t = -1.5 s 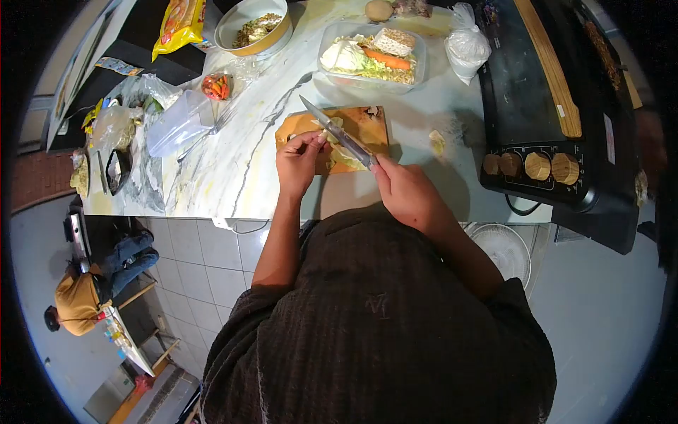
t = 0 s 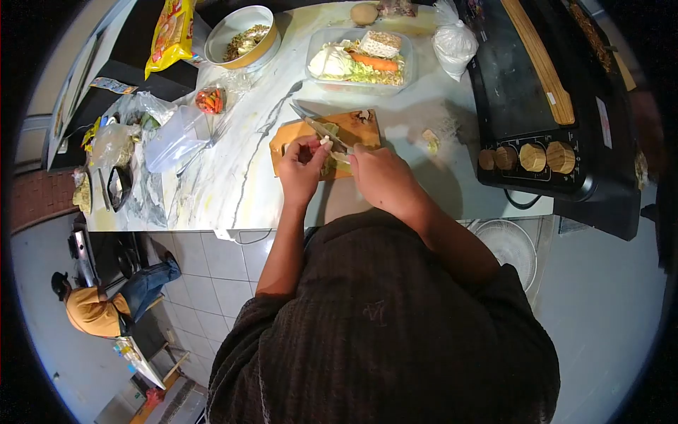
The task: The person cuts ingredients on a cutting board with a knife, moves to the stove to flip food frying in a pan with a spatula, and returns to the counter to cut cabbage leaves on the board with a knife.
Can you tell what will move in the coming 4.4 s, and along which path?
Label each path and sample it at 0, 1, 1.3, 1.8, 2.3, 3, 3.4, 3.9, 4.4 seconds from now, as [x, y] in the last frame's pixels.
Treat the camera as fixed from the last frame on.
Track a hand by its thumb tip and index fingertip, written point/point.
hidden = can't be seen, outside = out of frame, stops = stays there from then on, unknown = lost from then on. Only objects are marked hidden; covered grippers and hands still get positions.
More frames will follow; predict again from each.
kitchen knife: [328, 132] [324, 136] [325, 133] [321, 126] [313, 127] [312, 131] [314, 129] [313, 126] [304, 131]
pale cabbage rib piece: [326, 138] [316, 132] [315, 131] [309, 122] [302, 126] [301, 129] [304, 128] [301, 126] [290, 133]
left hand: [323, 145]/[318, 140] [314, 135]/[311, 136] [312, 132]/[311, 135] [311, 132]/[305, 130] [305, 131]/[304, 132] [307, 138]/[304, 135] [307, 136]/[304, 132] [299, 133]/[299, 131] [301, 140]/[302, 142]
right hand: [350, 157]/[360, 160] [346, 161]/[356, 163] [347, 157]/[356, 158] [344, 153]/[353, 152] [343, 154]/[351, 154] [337, 157]/[347, 158] [334, 155]/[344, 157] [335, 152]/[346, 155] [327, 156]/[337, 157]

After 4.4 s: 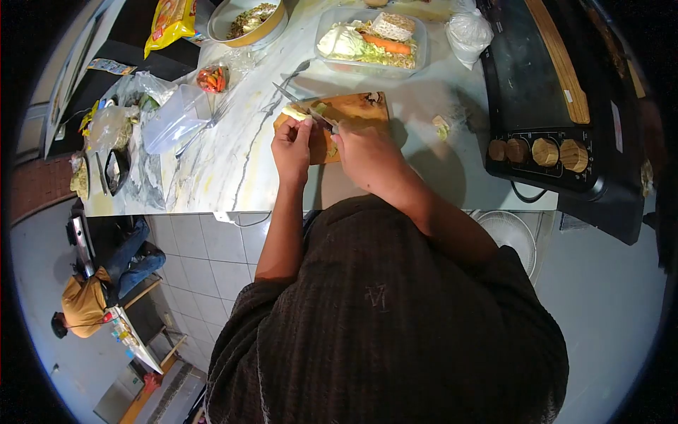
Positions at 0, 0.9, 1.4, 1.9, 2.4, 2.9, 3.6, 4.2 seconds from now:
left hand: [307, 120]/[308, 122] [302, 120]/[301, 120] [302, 120]/[300, 125] [295, 116]/[294, 117] [303, 119]/[302, 120] [300, 119]/[300, 121] stops
right hand: [335, 137]/[346, 139] [332, 142]/[340, 133] [332, 141]/[341, 134] [329, 138]/[338, 134] [329, 138]/[339, 135] [323, 134]/[333, 135] [321, 138]/[332, 137] unknown

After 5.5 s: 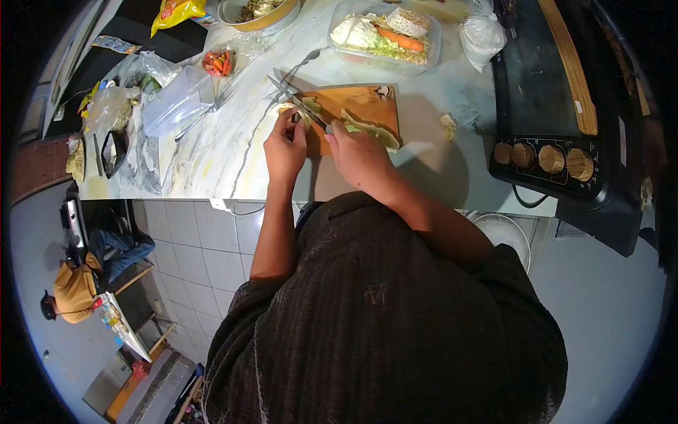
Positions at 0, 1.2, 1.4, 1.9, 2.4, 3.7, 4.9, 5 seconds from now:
kitchen knife: [305, 108] [330, 103] [325, 106] [311, 135] [317, 142] [315, 147] [376, 112] [382, 113]
pale cabbage rib piece: [289, 108] [313, 112] [308, 120] [308, 142] [304, 143] [302, 146] [322, 81] [324, 73]
left hand: [303, 124]/[294, 111] [304, 116]/[304, 110] [299, 125]/[299, 118] [291, 147]/[298, 140] [292, 158]/[296, 144] [298, 165]/[299, 149] [309, 85]/[309, 80] [314, 81]/[312, 76]
right hand: [329, 137]/[337, 133] [353, 137]/[359, 133] [356, 140]/[360, 134] [349, 161]/[350, 153] [357, 167]/[357, 156] [358, 176]/[357, 157] [408, 161]/[410, 147] [415, 161]/[417, 148]

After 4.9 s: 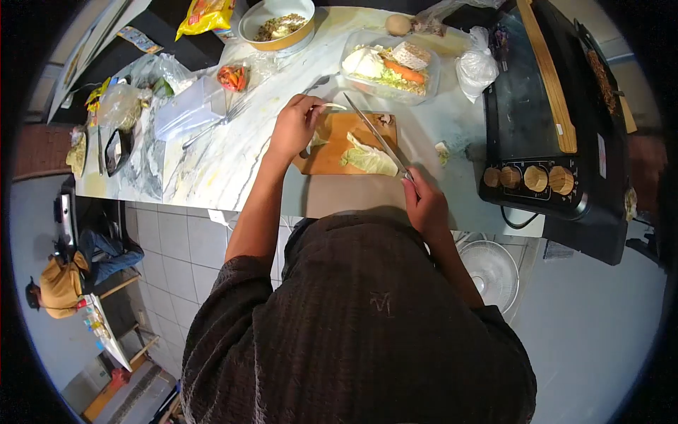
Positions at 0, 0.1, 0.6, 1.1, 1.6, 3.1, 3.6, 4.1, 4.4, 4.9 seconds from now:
kitchen knife: [379, 137] [385, 138] [413, 161] [440, 156] [430, 160] [377, 134] [381, 137] [383, 132] [384, 134] [384, 138]
pale cabbage rib piece: [333, 105] [334, 98] [361, 75] hidden hidden hidden hidden hidden hidden hidden
small cabbage leaf piece: [316, 140] [316, 140] [316, 140] [316, 140] [316, 140] [325, 118] [330, 125] [329, 126] [341, 119] [344, 123]
left hand: [321, 108]/[321, 103] [325, 104]/[324, 100] [351, 57]/[348, 60] [372, 88]/[365, 79] [321, 121]/[313, 123] [321, 128]/[316, 112] [336, 134]/[334, 115] [333, 133]/[329, 119] [334, 125]/[334, 119] [347, 136]/[341, 122]
right hand: [406, 182]/[408, 170] [412, 182]/[415, 171] [429, 201]/[433, 190] [451, 201]/[454, 191] [451, 199]/[451, 189] [403, 170]/[410, 155] [407, 175]/[412, 163] [412, 170]/[414, 158] [413, 172]/[415, 159] [412, 175]/[414, 164]

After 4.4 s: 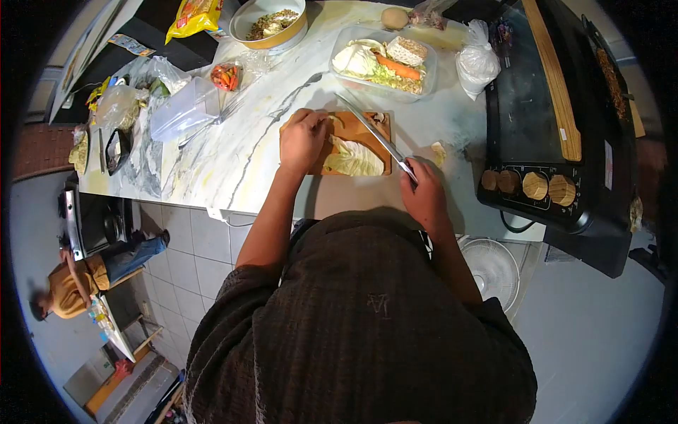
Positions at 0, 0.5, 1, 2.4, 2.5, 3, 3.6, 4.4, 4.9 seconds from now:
kitchen knife: [376, 134] [375, 139] [377, 139] [366, 142] [366, 142] [365, 141] [367, 136] [362, 140] [361, 138]
small cabbage leaf piece: [332, 119] [333, 123] [333, 123] [347, 133] [348, 131] [348, 132] [347, 133] [345, 133] [341, 136]
large cabbage leaf: [355, 158] [355, 158] [352, 173] [346, 172] stops
left hand: [325, 125]/[324, 118] [337, 136]/[331, 122] [340, 156]/[338, 139] [344, 137]/[345, 131] [343, 137]/[344, 130] [344, 137]/[345, 131] [340, 139]/[343, 132] stops
right hand: [405, 174]/[409, 160] [404, 177]/[407, 165] [404, 179]/[408, 166] [387, 170]/[397, 177] [386, 172]/[396, 178] [384, 170]/[397, 172] [391, 174]/[403, 179] [382, 174]/[395, 177] [382, 172]/[395, 174]

